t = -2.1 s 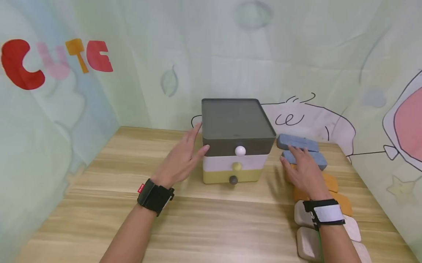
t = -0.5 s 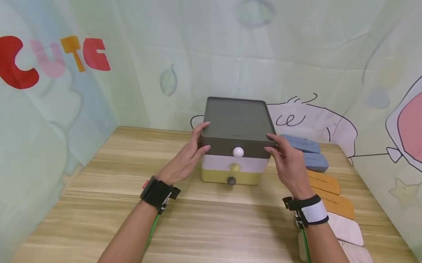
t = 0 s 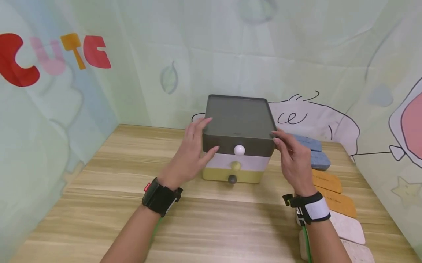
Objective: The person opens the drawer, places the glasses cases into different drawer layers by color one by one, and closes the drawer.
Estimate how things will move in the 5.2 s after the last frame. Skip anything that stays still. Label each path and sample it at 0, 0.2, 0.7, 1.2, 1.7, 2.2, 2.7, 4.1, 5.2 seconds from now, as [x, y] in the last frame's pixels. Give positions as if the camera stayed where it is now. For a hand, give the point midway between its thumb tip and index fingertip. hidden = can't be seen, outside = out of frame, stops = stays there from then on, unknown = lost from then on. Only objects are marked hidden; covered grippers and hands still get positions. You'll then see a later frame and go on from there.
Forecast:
left hand: [208, 134] [219, 145] [234, 153] [233, 153] [232, 154] [233, 155] [233, 157] [232, 160] [234, 163]

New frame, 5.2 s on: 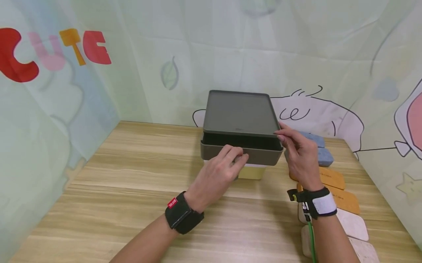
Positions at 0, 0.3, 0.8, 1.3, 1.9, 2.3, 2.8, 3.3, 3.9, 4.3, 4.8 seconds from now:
gray drawer with white knob: [241, 148] [241, 148] [241, 149] [241, 150] [242, 152] [242, 153] [242, 154] [242, 154] stops
left hand: [235, 160] [235, 160] [234, 163] [235, 166] [235, 170] [236, 172] [236, 175] [236, 176] [235, 178] [236, 179] [237, 182]

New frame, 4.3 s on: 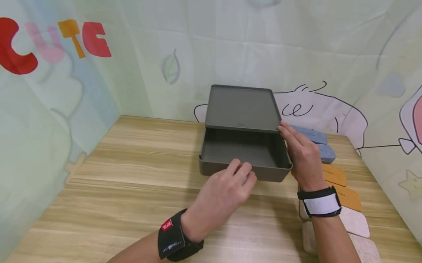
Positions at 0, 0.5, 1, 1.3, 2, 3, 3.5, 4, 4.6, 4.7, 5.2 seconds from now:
gray drawer with white knob: [245, 153] [245, 154] [245, 156] [245, 157] [246, 159] stops
left hand: [239, 176] [239, 179] [239, 183] [239, 185] [241, 190] [241, 195] stops
right hand: [276, 133] [275, 133] [273, 133] [273, 133] [273, 133] [273, 132] [281, 143] [290, 160] [298, 180] [299, 183] [307, 194]

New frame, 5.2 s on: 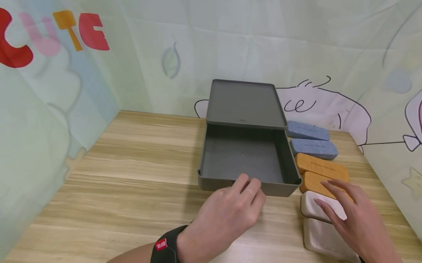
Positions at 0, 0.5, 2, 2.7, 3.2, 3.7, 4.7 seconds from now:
right hand: [310, 192] [307, 200] [314, 227] [316, 241] [320, 239] stops

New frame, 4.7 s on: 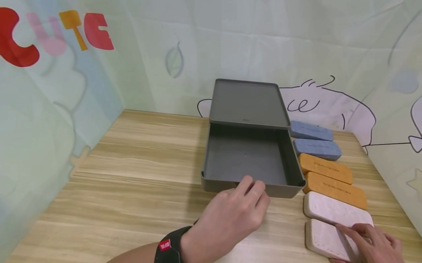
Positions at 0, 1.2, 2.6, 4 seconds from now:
white glasses case: [341, 243] [341, 244] [339, 231] [337, 212]
right hand: [322, 239] [319, 241] [321, 230] [317, 210]

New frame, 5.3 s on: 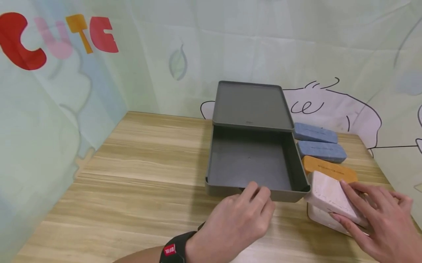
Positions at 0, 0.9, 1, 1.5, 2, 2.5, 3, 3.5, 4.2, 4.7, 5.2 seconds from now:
white glasses case: [342, 199] [344, 189] [344, 188] [344, 183] [343, 178] [341, 173] [336, 168] [325, 162] [307, 155] [295, 150] [288, 146]
right hand: [322, 197] [333, 189] [334, 187] [335, 183] [335, 178] [333, 174] [327, 168] [315, 163] [295, 157] [283, 152] [277, 149]

